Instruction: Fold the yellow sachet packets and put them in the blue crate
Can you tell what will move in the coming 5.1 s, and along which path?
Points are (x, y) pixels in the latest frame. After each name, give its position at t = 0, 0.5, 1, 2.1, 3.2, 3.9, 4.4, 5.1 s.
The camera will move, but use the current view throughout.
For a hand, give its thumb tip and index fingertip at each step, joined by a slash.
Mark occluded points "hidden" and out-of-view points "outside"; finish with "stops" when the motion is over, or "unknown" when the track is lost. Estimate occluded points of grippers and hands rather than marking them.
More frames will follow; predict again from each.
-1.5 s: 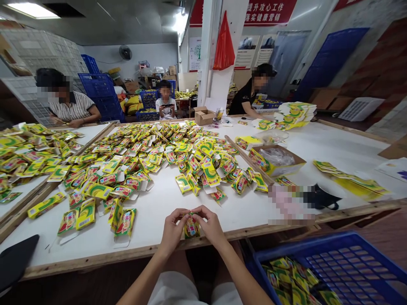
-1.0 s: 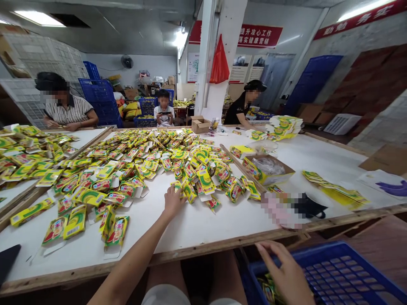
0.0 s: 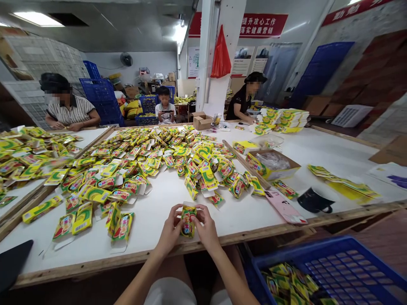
yellow sachet packet: (188, 220) (183, 228) (183, 228) (261, 246) hidden hidden hidden hidden
yellow sachet packet: (191, 188) (191, 188) (191, 188) (191, 188) (187, 225) (192, 224) (191, 227) (251, 234)
yellow sachet packet: (113, 218) (113, 218) (113, 218) (113, 218) (113, 218) (113, 218) (113, 218) (150, 220)
left hand: (186, 218)/(183, 206) (182, 218)/(184, 215) (181, 216)/(183, 213) (183, 217)/(184, 214) (188, 226)/(186, 210) (190, 214)/(190, 208) (187, 210)/(188, 213) (138, 212)/(131, 203)
right hand: (193, 216)/(195, 208) (186, 212)/(185, 217) (186, 214)/(183, 214) (249, 218)/(248, 220) (193, 218)/(191, 209) (196, 213)/(193, 209) (190, 208)/(189, 213) (248, 222)/(248, 221)

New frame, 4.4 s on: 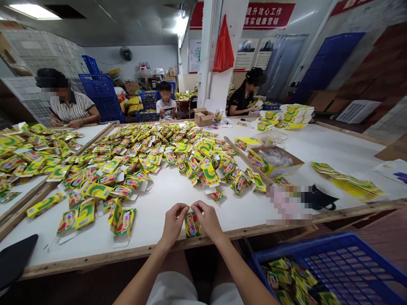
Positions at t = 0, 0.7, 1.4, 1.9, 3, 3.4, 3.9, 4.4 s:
yellow sachet packet: (193, 224) (253, 231) hidden hidden hidden hidden hidden hidden
yellow sachet packet: (115, 213) (152, 216) (186, 219) (198, 221) (199, 223) (270, 239) hidden hidden
yellow sachet packet: (125, 224) (125, 224) (171, 218) (172, 217) (172, 217) (178, 213) (192, 215) (195, 224)
left hand: (189, 207)/(190, 209) (140, 208)/(133, 199) (191, 235)/(188, 206) (195, 217)/(193, 206) (196, 209)/(198, 208) (173, 214)/(172, 207) (186, 213)/(182, 202) (194, 217)/(196, 213)
right hand: (192, 205)/(190, 210) (250, 219)/(250, 218) (198, 224)/(192, 212) (205, 217)/(203, 207) (199, 207)/(198, 209) (256, 215)/(255, 216) (194, 215)/(194, 208) (199, 213)/(197, 211)

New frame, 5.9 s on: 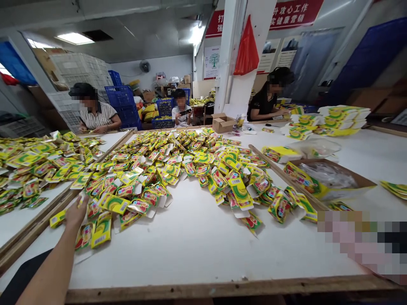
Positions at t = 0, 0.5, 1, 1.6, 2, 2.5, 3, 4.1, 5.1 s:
yellow sachet packet: hidden hidden (212, 238) (226, 240) (240, 261) (233, 268) (232, 265) hidden hidden
yellow sachet packet: (115, 204) hidden hidden (184, 233) (184, 233) (184, 233) (184, 233) (230, 261) (237, 266)
yellow sachet packet: (102, 230) hidden hidden (162, 268) stops

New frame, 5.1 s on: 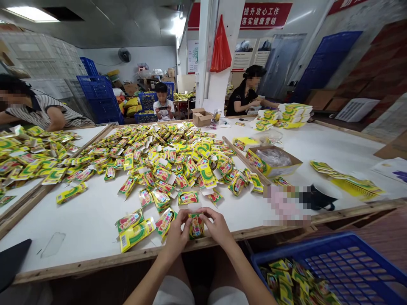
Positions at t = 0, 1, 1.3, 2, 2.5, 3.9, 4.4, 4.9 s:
yellow sachet packet: (188, 198) (188, 198) (188, 198) (192, 204) (193, 223) (193, 226) (210, 227) hidden
left hand: (191, 218)/(193, 214) (193, 213)/(194, 212) (193, 219)/(196, 215) (197, 212)/(189, 192) (194, 221)/(189, 206) (189, 213)/(190, 212) (179, 223)/(180, 212) (126, 223)/(116, 228)
right hand: (200, 214)/(196, 213) (200, 210)/(198, 212) (206, 219)/(202, 219) (223, 226)/(222, 222) (201, 219)/(202, 212) (194, 211)/(194, 212) (219, 219)/(215, 216) (255, 235)/(254, 234)

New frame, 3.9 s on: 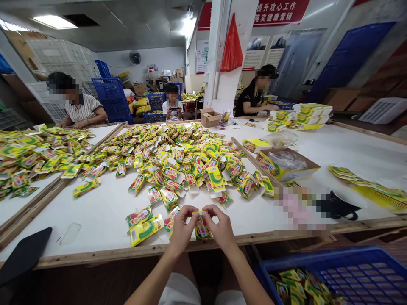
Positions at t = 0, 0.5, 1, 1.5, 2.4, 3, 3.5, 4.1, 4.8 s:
yellow sachet packet: (202, 226) (219, 228) hidden hidden hidden hidden hidden hidden hidden
yellow sachet packet: (139, 217) (139, 217) (140, 216) (179, 211) hidden hidden hidden hidden hidden
yellow sachet packet: (137, 184) (137, 184) (137, 184) (137, 184) (137, 184) (147, 182) (202, 220) (204, 224) (204, 224)
left hand: (198, 213)/(199, 211) (188, 222)/(189, 212) (136, 219)/(127, 223) (167, 213)/(168, 215) unknown
right hand: (203, 211)/(203, 212) (228, 220)/(224, 217) (267, 240)/(265, 238) (198, 222)/(195, 215) (216, 224)/(216, 220) (212, 223)/(209, 222) (204, 218)/(208, 208) (209, 213)/(205, 213) (206, 209)/(205, 210)

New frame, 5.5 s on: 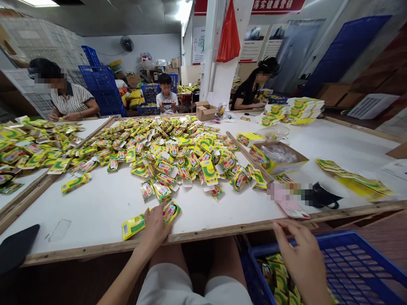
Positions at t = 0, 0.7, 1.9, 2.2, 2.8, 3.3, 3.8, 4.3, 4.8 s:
yellow sachet packet: (135, 225) (135, 225) (135, 225) (135, 225) (135, 225) (177, 216) (178, 220) (177, 220) (181, 219)
yellow sachet packet: (170, 213) (193, 218) (197, 220) (197, 218) (215, 220) hidden hidden hidden hidden
left hand: (170, 221)/(169, 203) (191, 212)/(189, 204) (193, 211)/(197, 206) (194, 207)/(195, 205) (178, 218)/(177, 203) (175, 212)/(175, 207) (177, 210)/(176, 205) stops
right hand: (270, 224)/(268, 221) (196, 215)/(198, 205) (199, 211)/(196, 208) (199, 205)/(197, 205) (225, 212)/(221, 211) (209, 220)/(208, 213) (186, 207)/(183, 208) (182, 206)/(181, 207) (190, 210)/(187, 210)

